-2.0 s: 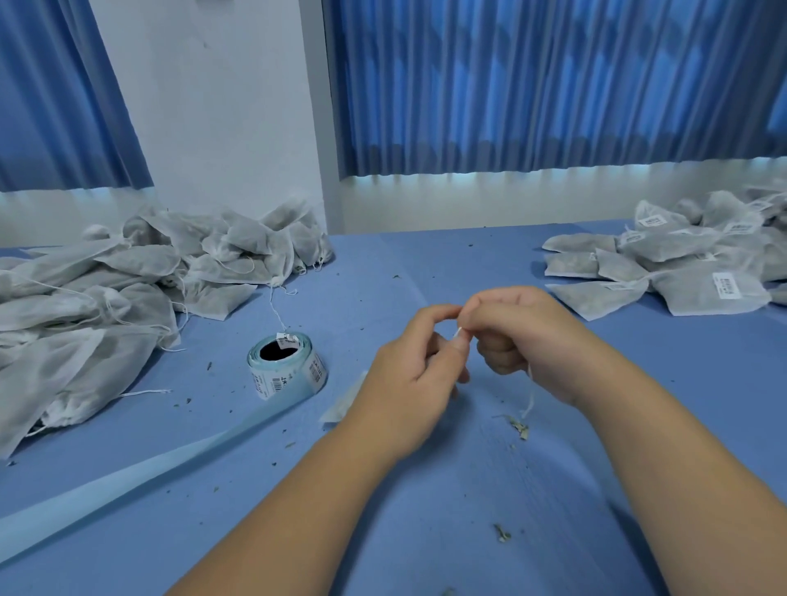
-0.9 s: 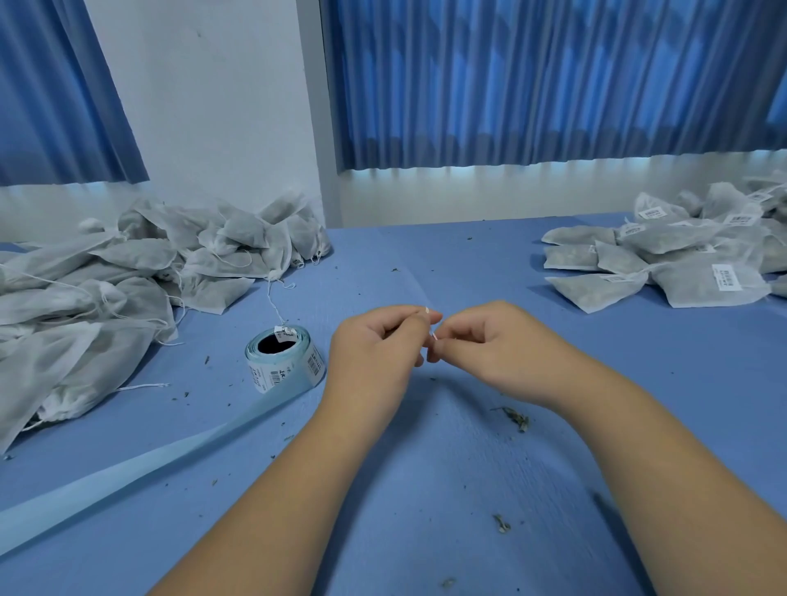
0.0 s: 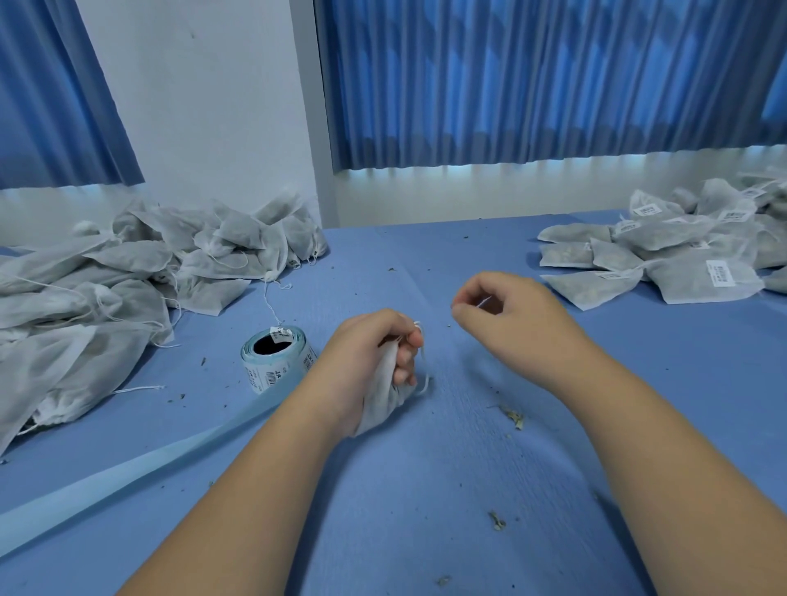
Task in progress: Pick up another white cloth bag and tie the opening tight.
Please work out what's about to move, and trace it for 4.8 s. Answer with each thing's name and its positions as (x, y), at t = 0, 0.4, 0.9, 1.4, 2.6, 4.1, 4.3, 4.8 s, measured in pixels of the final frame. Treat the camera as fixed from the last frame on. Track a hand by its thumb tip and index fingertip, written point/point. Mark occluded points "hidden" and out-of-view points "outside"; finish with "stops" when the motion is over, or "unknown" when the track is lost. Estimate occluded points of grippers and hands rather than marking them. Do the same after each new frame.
white cloth drawstring bag: (384, 391) (384, 392) (389, 396) (388, 402) (386, 406) (383, 412) (382, 405) (382, 405)
left hand: (413, 332)/(412, 347) (416, 333)/(416, 348) (424, 349)/(426, 359) (432, 356)/(438, 361) (434, 354)/(435, 363) (428, 341)/(428, 359) stops
right hand: (455, 307)/(453, 311) (429, 333)/(425, 344) (432, 348)/(432, 351) (446, 352)/(443, 357) (433, 346)/(439, 340) (432, 351)/(433, 363) (428, 349)/(429, 359) (422, 350)/(426, 362)

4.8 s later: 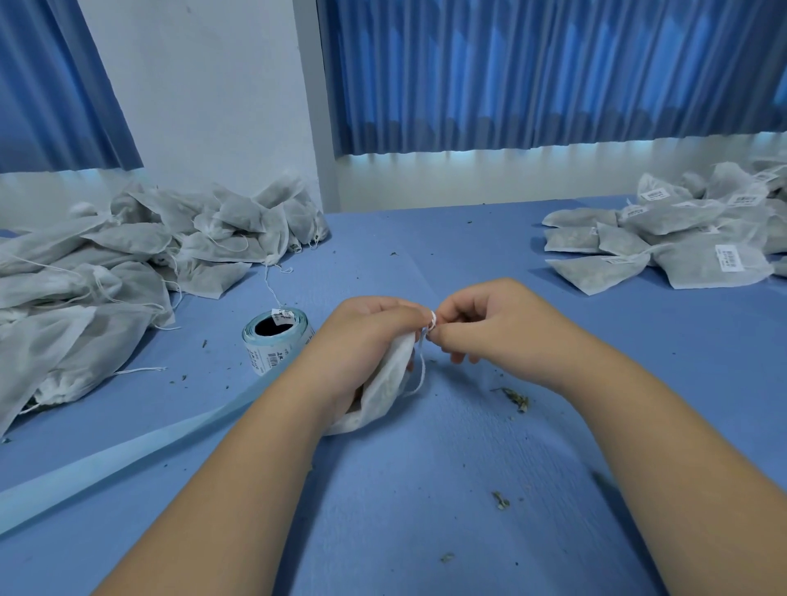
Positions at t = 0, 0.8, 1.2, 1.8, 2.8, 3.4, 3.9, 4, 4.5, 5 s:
white cloth drawstring bag: (385, 386) (380, 396) (381, 387) (381, 384) (382, 389) (389, 386) (381, 400) (370, 406) (312, 385) (452, 390)
left hand: (433, 320)/(432, 335) (442, 332)/(437, 352) (432, 322)/(424, 335) (432, 318)/(423, 335) (428, 317)/(429, 332) (443, 311)/(438, 326) (430, 310)/(430, 325) (412, 300)/(415, 320) (435, 304)/(434, 332) (441, 351)/(444, 360)
right hand: (426, 332)/(430, 343) (438, 331)/(434, 341) (429, 317)/(436, 323) (425, 317)/(425, 328) (461, 296)/(476, 302) (447, 280)/(456, 285) (460, 275)/(467, 289) (454, 265)/(458, 290) (477, 283)/(507, 284) (539, 244)/(553, 249)

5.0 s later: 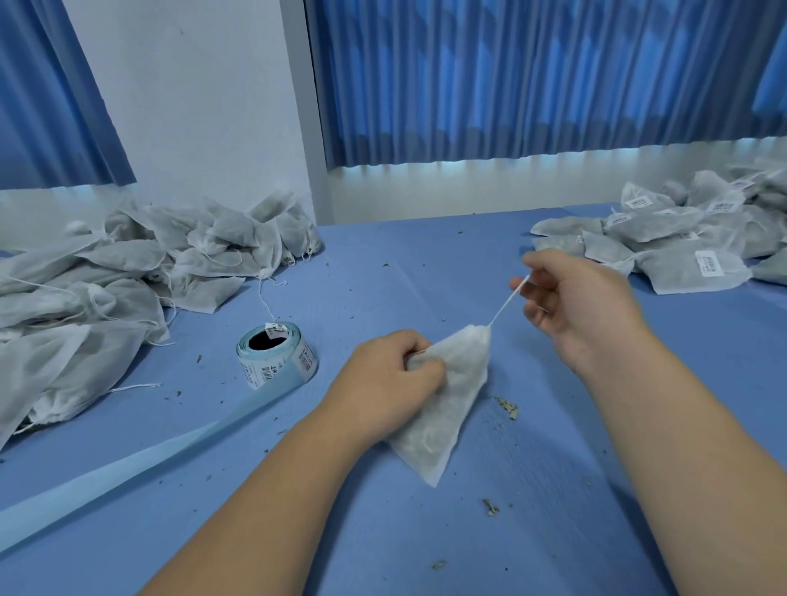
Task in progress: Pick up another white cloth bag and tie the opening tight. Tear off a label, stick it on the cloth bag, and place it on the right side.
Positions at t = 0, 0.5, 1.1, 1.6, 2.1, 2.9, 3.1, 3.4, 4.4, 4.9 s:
white cloth drawstring bag: (443, 399) (424, 372) (425, 353) (429, 356) (415, 362) (188, 421) (183, 428) (186, 432) (193, 442) (193, 439)
roll of labels on blue backing: (273, 355) (273, 355) (273, 355) (273, 355) (273, 355) (256, 357) (271, 355) (260, 358) (272, 357) (277, 355)
small white printed label: hidden hidden hidden hidden hidden hidden hidden (262, 374) (267, 380) (294, 389)
left hand: (430, 361)/(434, 370) (402, 319)/(403, 336) (417, 327)/(415, 317) (415, 336)/(422, 322) (408, 343)/(409, 333) (156, 399)/(146, 410) (160, 409)/(152, 415) (165, 415)/(165, 411) (171, 421)/(167, 429) (165, 416)/(162, 420)
right hand: (522, 255)/(536, 260) (412, 331)/(425, 329) (432, 330)/(408, 333) (427, 317)/(445, 320) (411, 322)/(441, 337) (270, 374)/(263, 357) (275, 374)/(276, 356) (257, 389)/(231, 358) (268, 379)/(256, 385) (311, 385)/(298, 374)

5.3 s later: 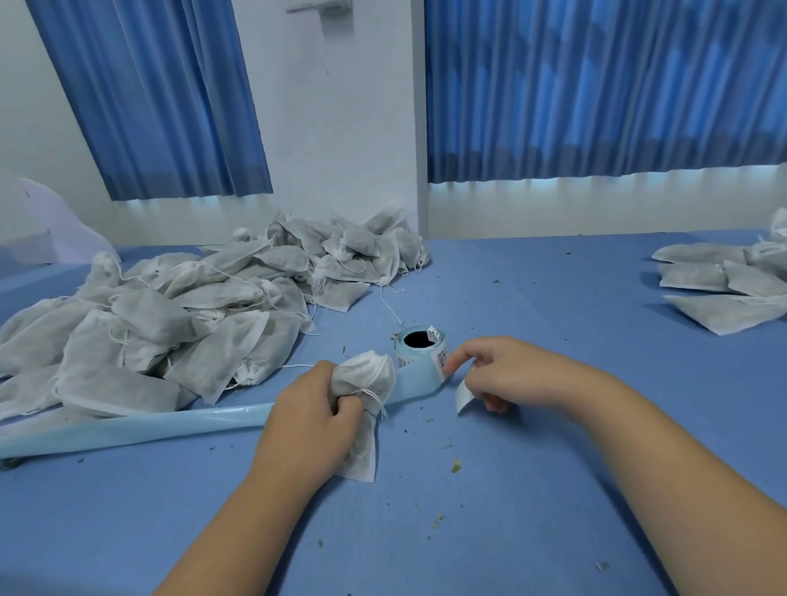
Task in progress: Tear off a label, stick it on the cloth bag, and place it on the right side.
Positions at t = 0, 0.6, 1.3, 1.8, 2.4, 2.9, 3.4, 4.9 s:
white cloth drawstring bag: (363, 413) (461, 380) (514, 395) (509, 386) (511, 390) (519, 377) (510, 390) (753, 295)
small white printed label: (466, 392) (565, 290) (553, 304) (532, 332) (529, 345) (539, 341) (534, 351) hidden
left hand: (346, 392)/(343, 396) (470, 352)/(483, 345) (545, 358)/(548, 323) (534, 346)/(538, 314) (519, 327)/(522, 312) (533, 308)/(543, 331) (526, 315)/(545, 347) (595, 269)/(612, 273)
right hand: (475, 385)/(443, 380) (584, 317)/(543, 286) (566, 317)/(561, 301) (563, 335)/(540, 332) (535, 339)/(532, 332) (542, 331)/(536, 336) (530, 338)/(522, 350) (710, 319)/(709, 317)

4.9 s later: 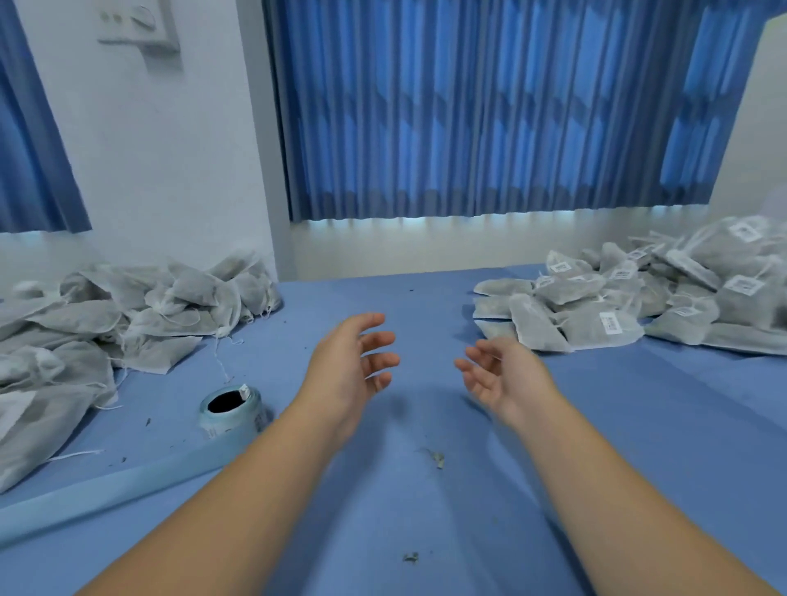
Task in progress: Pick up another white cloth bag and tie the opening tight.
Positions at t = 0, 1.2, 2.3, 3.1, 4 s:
white cloth drawstring bag: (44, 430) (37, 420) (305, 337) (336, 409) (332, 421)
left hand: (373, 318)/(388, 321) (31, 427)/(40, 416) (319, 338)/(332, 347) (361, 354)/(379, 390) (354, 360)/(370, 378)
right hand: (478, 350)/(475, 349) (301, 386)/(289, 389) (355, 331)/(351, 350) (373, 373)/(373, 390) (369, 365)/(366, 385)

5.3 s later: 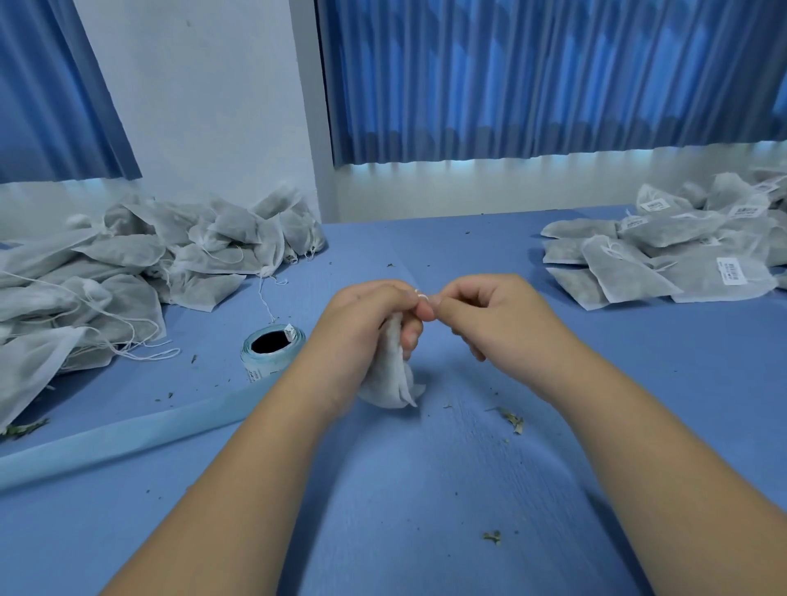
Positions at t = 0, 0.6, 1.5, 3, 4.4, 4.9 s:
white cloth drawstring bag: (390, 367) (354, 415) (346, 387) (359, 396) (365, 406) (364, 420)
left hand: (415, 301)/(430, 325) (419, 315)/(411, 339) (387, 316)/(393, 332) (406, 333)/(411, 337) (414, 331)/(419, 336) (417, 331)/(426, 347)
right hand: (423, 298)/(433, 326) (421, 306)/(427, 334) (411, 315)/(415, 335) (423, 335)/(426, 329) (426, 334)/(424, 350) (429, 343)/(432, 357)

